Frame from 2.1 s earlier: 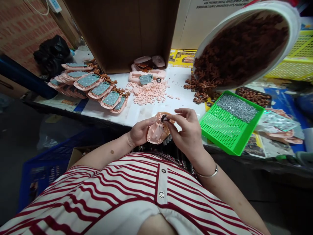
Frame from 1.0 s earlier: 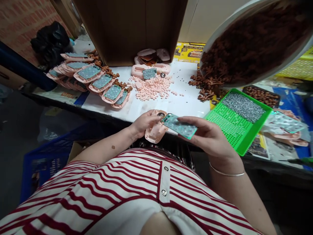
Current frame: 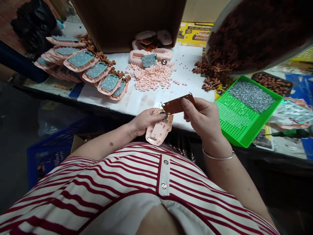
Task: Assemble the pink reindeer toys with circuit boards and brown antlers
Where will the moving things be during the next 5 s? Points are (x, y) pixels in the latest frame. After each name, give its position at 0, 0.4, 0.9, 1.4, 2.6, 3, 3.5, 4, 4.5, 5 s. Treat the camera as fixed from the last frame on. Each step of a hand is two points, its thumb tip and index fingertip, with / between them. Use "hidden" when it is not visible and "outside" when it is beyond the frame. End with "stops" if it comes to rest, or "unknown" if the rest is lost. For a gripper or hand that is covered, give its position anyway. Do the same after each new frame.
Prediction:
pink toy shell: (159, 129) (160, 130) (160, 128) (161, 125) (160, 123) (160, 121) (159, 119) (158, 120) (156, 119) (161, 108)
green and brown circuit board with speaker: (179, 104) (181, 106) (187, 110) (186, 111) (164, 121) (163, 120) (162, 120) (161, 121) (156, 121) (162, 111)
left hand: (171, 115)/(168, 117) (172, 119)/(171, 121) (171, 121)/(170, 120) (167, 123)/(170, 117) (166, 118)/(166, 116) (165, 116)/(166, 112) (164, 115)/(164, 109) (160, 116)/(164, 109) (162, 114)/(161, 113) (165, 108)/(160, 106)
right hand: (181, 99)/(182, 113) (184, 101)/(183, 112) (188, 103)/(186, 110) (187, 105)/(184, 108) (167, 129)/(160, 124) (162, 131)/(157, 124) (160, 128)/(157, 123) (160, 130)/(156, 124) (151, 136)/(156, 119) (155, 120)/(163, 99)

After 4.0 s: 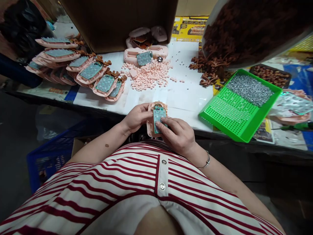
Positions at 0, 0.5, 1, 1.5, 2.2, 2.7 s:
pink toy shell: (156, 119) (154, 119) (159, 108) (158, 97) (158, 104) (159, 107)
green and brown circuit board with speaker: (159, 120) (155, 121) (159, 110) (158, 99) (158, 105) (159, 108)
left hand: (158, 115)/(162, 108) (160, 113)/(159, 112) (162, 107)/(158, 105) unknown
right hand: (159, 129)/(155, 123) (150, 136)/(154, 119) (154, 120)/(160, 98) (153, 114)/(156, 92) (171, 102)/(172, 91) (168, 101)/(167, 95)

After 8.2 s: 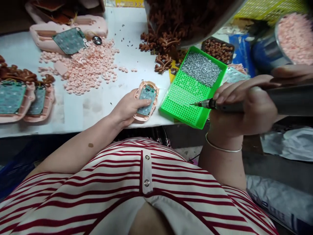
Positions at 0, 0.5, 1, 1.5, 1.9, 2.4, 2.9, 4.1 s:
pink toy shell: (146, 102) (146, 101) (145, 109) (145, 109) (145, 110) (145, 110) (144, 112) (143, 120)
green and brown circuit board with speaker: (146, 102) (146, 101) (145, 110) (145, 110) (145, 110) (145, 111) (144, 112) (144, 121)
gray electric screwdriver: (269, 101) (269, 100) (269, 99) (246, 86) (228, 69) (224, 66) (240, 78) (265, 108)
left hand: (155, 103)/(153, 96) (156, 103)/(154, 95) (154, 112)/(153, 104) (154, 112)/(153, 104) (154, 113)/(153, 103) (153, 113)/(154, 103) (150, 114)/(151, 106) (151, 124)/(151, 117)

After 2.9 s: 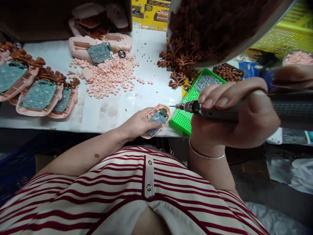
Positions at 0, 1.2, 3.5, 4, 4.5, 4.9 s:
pink toy shell: (156, 121) (156, 129) (130, 119) (111, 110) stops
green and brown circuit board with speaker: (157, 122) (156, 130) (130, 120) (111, 110) stops
brown plastic antlers: hidden hidden (170, 90) (174, 81) (185, 70) (141, 100)
left hand: (163, 125)/(163, 117) (163, 134)/(163, 128) (137, 122)/(139, 113) (115, 111)/(120, 101) (113, 112)/(120, 103) (115, 115)/(121, 104)
right hand: (250, 95)/(221, 116) (276, 124)/(240, 140) unknown

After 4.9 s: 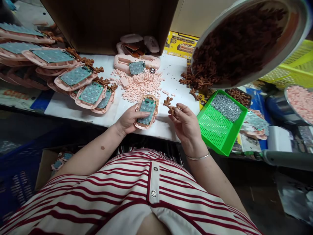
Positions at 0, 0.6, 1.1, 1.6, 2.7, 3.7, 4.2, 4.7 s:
pink toy shell: (146, 112) (147, 115) (131, 114) (145, 120) (149, 124) (151, 128) (149, 127) (151, 124)
green and brown circuit board with speaker: (146, 112) (146, 116) (130, 114) (145, 122) (149, 125) (151, 129) (150, 127) (151, 124)
brown plastic antlers: (171, 106) (166, 108) (154, 116) (174, 108) (161, 106) (163, 113) (163, 111) (160, 111)
left hand: (152, 115)/(154, 107) (152, 119)/(155, 112) (136, 118)/(139, 109) (154, 117)/(154, 115) (161, 119)/(159, 118) (163, 126)/(159, 125) (163, 124)/(160, 122) (160, 122)/(160, 121)
right hand: (174, 109)/(177, 106) (168, 113)/(166, 110) (155, 114)/(150, 107) (174, 108)/(178, 106) (162, 110)/(167, 111) (159, 112)/(160, 110) (169, 106)/(163, 107) (165, 113)/(161, 114)

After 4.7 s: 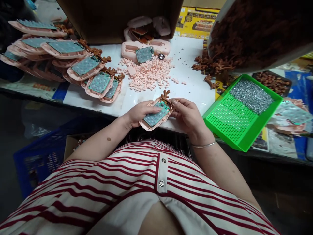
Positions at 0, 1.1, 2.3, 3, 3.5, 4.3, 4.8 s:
pink toy shell: (157, 114) (82, 68) (94, 69) (88, 67) (82, 59) hidden hidden
green and brown circuit board with speaker: (157, 114) (83, 68) (93, 68) (89, 63) (83, 57) hidden hidden
brown plastic antlers: (166, 99) (86, 44) (111, 71) (95, 52) (92, 51) hidden hidden
left hand: (165, 110)/(166, 110) (84, 59)/(75, 46) (115, 66)/(111, 53) (104, 66)/(82, 53) (101, 65)/(76, 59) (133, 62)/(134, 50) (138, 49)/(135, 37)

